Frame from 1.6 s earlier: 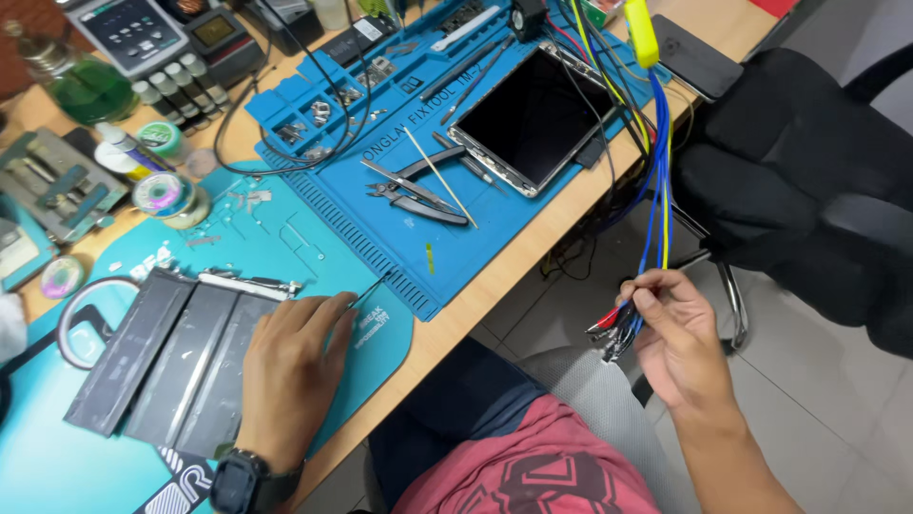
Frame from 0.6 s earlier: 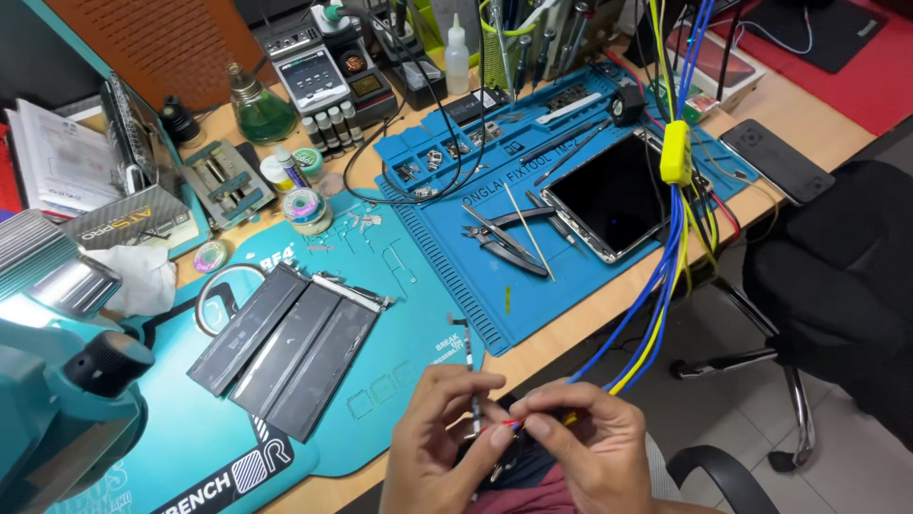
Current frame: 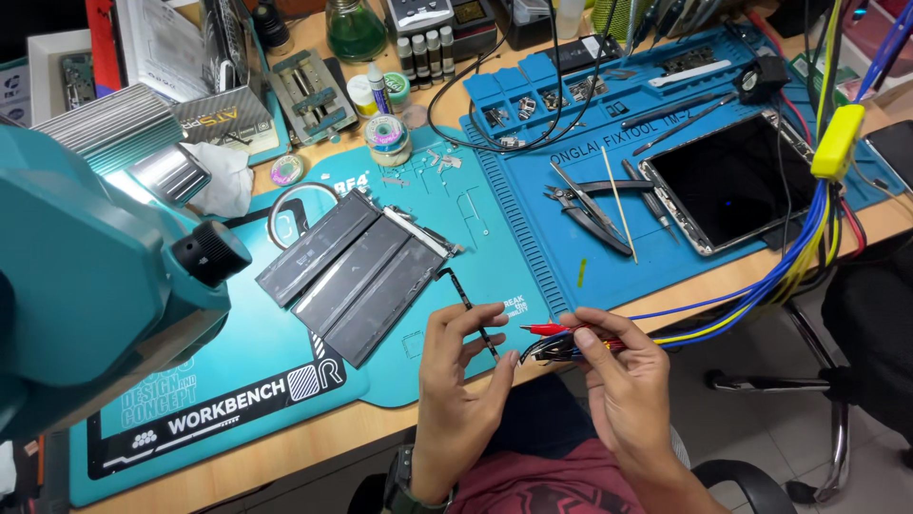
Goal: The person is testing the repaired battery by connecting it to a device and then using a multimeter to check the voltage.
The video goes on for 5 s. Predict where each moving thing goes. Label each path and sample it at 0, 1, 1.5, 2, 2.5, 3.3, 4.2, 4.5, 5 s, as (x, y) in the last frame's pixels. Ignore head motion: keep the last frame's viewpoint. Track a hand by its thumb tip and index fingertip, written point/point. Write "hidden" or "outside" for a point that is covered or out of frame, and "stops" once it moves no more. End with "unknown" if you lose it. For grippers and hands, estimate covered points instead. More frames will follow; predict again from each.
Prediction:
thin black battery flex strip: (468, 307) (501, 309) (507, 297) (494, 298) (498, 289) (518, 307) (537, 311) (548, 314) (555, 316)
blue and yellow power leads with alligator clips: (556, 337) (563, 346) (569, 343) (570, 336) (571, 333) (588, 326) (576, 333) (578, 323) (580, 317)
left hand: (517, 359)/(504, 316) (558, 365)/(543, 331) (566, 361)/(551, 323) (554, 336)/(532, 314) (518, 324)/(541, 309) (529, 352)/(503, 309) (540, 352)/(540, 327) (540, 352)/(546, 330) (545, 353)/(552, 329)
right hand: (583, 340)/(579, 320) (595, 353)/(590, 325) (617, 361)/(602, 325) (620, 348)/(616, 349) (580, 345)/(572, 333) (590, 345)/(584, 318) (577, 348)/(576, 329) (579, 337)/(583, 322) (580, 331)/(579, 318)

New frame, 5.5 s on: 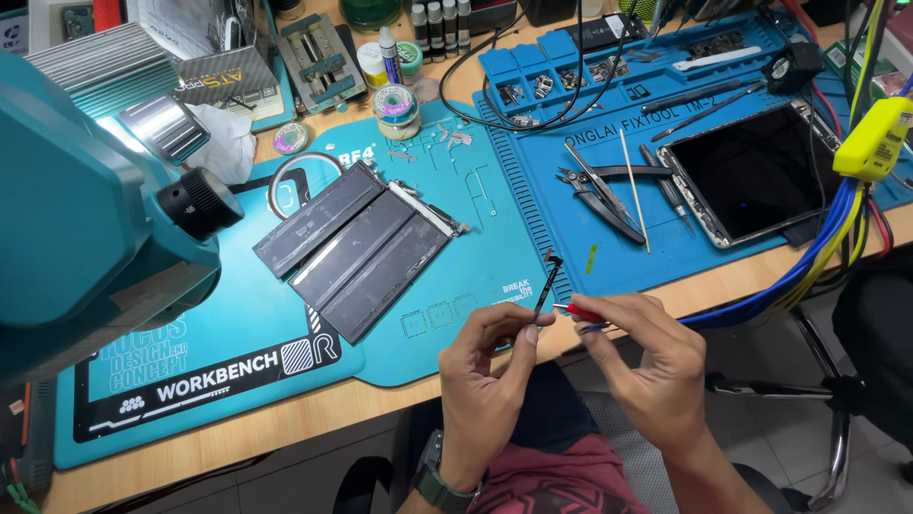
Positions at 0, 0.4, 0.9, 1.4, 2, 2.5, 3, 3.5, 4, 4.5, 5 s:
thin black battery flex strip: (544, 296) (551, 302) (559, 303) (565, 311) (568, 305) (559, 297) (561, 275) (565, 280) (583, 296) (578, 310) (576, 302)
blue and yellow power leads with alligator clips: (583, 313) (582, 310) (582, 307) (584, 312) (584, 314) (583, 298) (573, 293) (583, 299) (599, 310) stops
left hand: (536, 336)/(537, 323) (536, 339)/(545, 313) (540, 336)/(550, 315) (545, 341)/(556, 318) (546, 343)/(558, 318) (541, 316)/(547, 296) (536, 299)/(543, 285) (539, 306)/(547, 284) (554, 321)/(567, 307) (569, 330)/(567, 319) (562, 320)/(564, 316)
right hand: (580, 335)/(579, 306) (584, 330)/(581, 308) (580, 323)/(575, 307) (585, 328)/(576, 332) (584, 329)/(572, 335) (598, 324)/(599, 287) (575, 344)/(561, 318) (590, 344)/(576, 321) (584, 341)/(587, 327) (582, 339)/(587, 323) (580, 338)/(583, 330)

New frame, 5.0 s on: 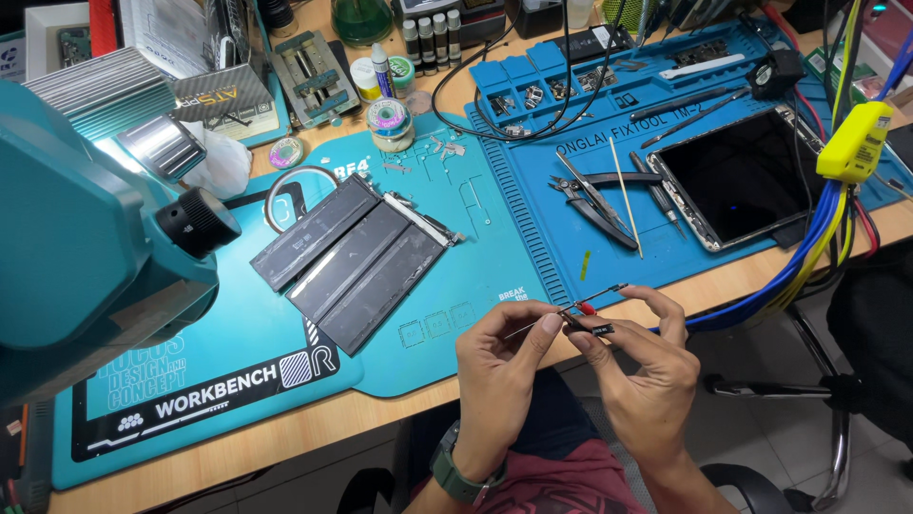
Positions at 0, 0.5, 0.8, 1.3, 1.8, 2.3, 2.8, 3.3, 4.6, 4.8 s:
thin black battery flex strip: (571, 307) (576, 309) (571, 308) (563, 300) (538, 290) (515, 284) (514, 286) (523, 273) (517, 255) (519, 254)
blue and yellow power leads with alligator clips: (588, 311) (588, 313) (585, 314) (583, 311) (566, 301) (536, 290) (536, 295) (554, 287) (539, 265) (540, 265)
left hand: (558, 325)/(559, 320) (561, 328)/(565, 322) (557, 327)/(561, 326) (552, 325)/(554, 325) (535, 327)/(530, 317) (514, 324)/(510, 313) (510, 334)/(508, 316) (521, 291)/(523, 281) (511, 338)/(511, 314) (508, 341)/(513, 309)
right hand: (576, 342)/(579, 334) (577, 343)/(582, 332) (572, 343)/(572, 329) (570, 341)/(571, 331) (558, 337)/(560, 318) (542, 328)/(537, 321) (539, 329)/(541, 293) (562, 314)/(565, 292) (546, 307)/(519, 303) (545, 310)/(522, 304)

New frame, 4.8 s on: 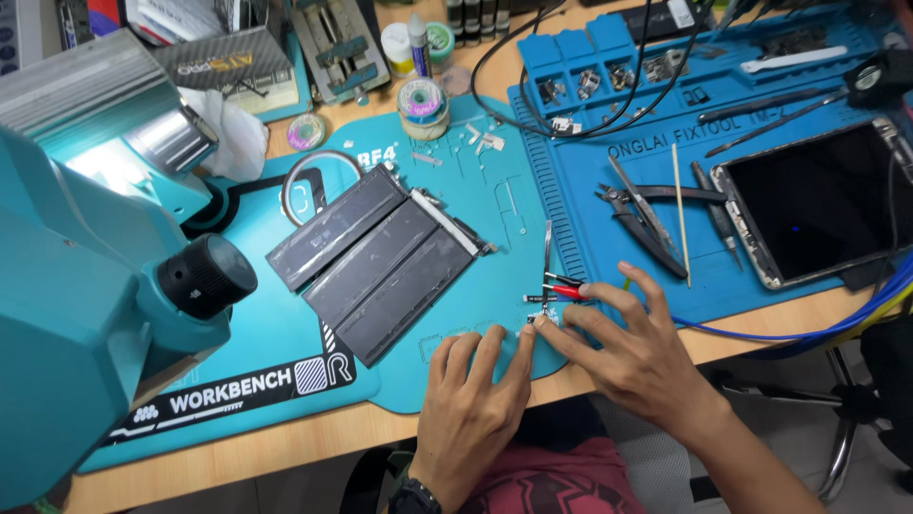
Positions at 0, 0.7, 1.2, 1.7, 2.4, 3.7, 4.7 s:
thin black battery flex strip: (546, 277) (543, 281) (454, 336) stops
blue and yellow power leads with alligator clips: (568, 291) (566, 292) (553, 301) (553, 301) (562, 302) (499, 337) (507, 325)
red multimeter probe with lead: hidden hidden hidden (115, 508) (95, 499) (136, 503) outside
black multimeter probe with lead: hidden hidden hidden (130, 506) (114, 492) (149, 497) (108, 512)
left hand: (525, 368)/(534, 335) (522, 368)/(527, 336) (473, 412)/(472, 412) (160, 493)/(106, 505) (102, 502)/outside (128, 509)/outside outside
right hand: (568, 337)/(543, 327) (571, 346)/(544, 335) (563, 344)/(551, 332) (588, 309)/(584, 285) (567, 318)/(563, 303) (549, 325)/(537, 322) (548, 328)/(539, 306)

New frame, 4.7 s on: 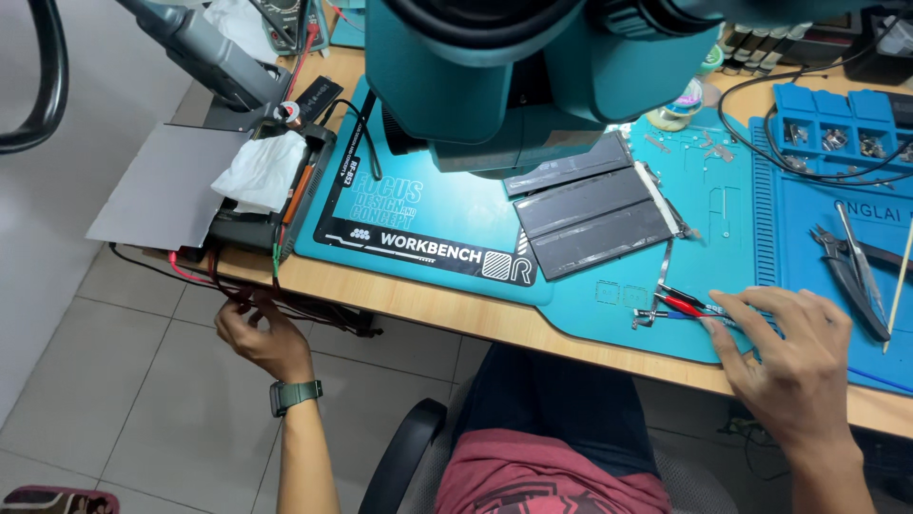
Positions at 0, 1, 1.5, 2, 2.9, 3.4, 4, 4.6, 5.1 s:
red multimeter probe with lead: (260, 301) (339, 393) (587, 490) (733, 486) (752, 455) (707, 390) (709, 380) (709, 374) (707, 369)
black multimeter probe with lead: (271, 306) (343, 397) (478, 419) (723, 460) (568, 306) (566, 348) (576, 347) stops
left hand: (264, 305)/(250, 304) (367, 389)/(374, 393) unknown
right hand: (711, 331)/(716, 306) (703, 341)/(720, 314) (553, 450)/(570, 404) (704, 425)/(694, 405) (729, 376)/(691, 381) (654, 351)/(670, 347) (661, 355)/(677, 350) (660, 350)/(655, 348) (660, 345)/(657, 347)

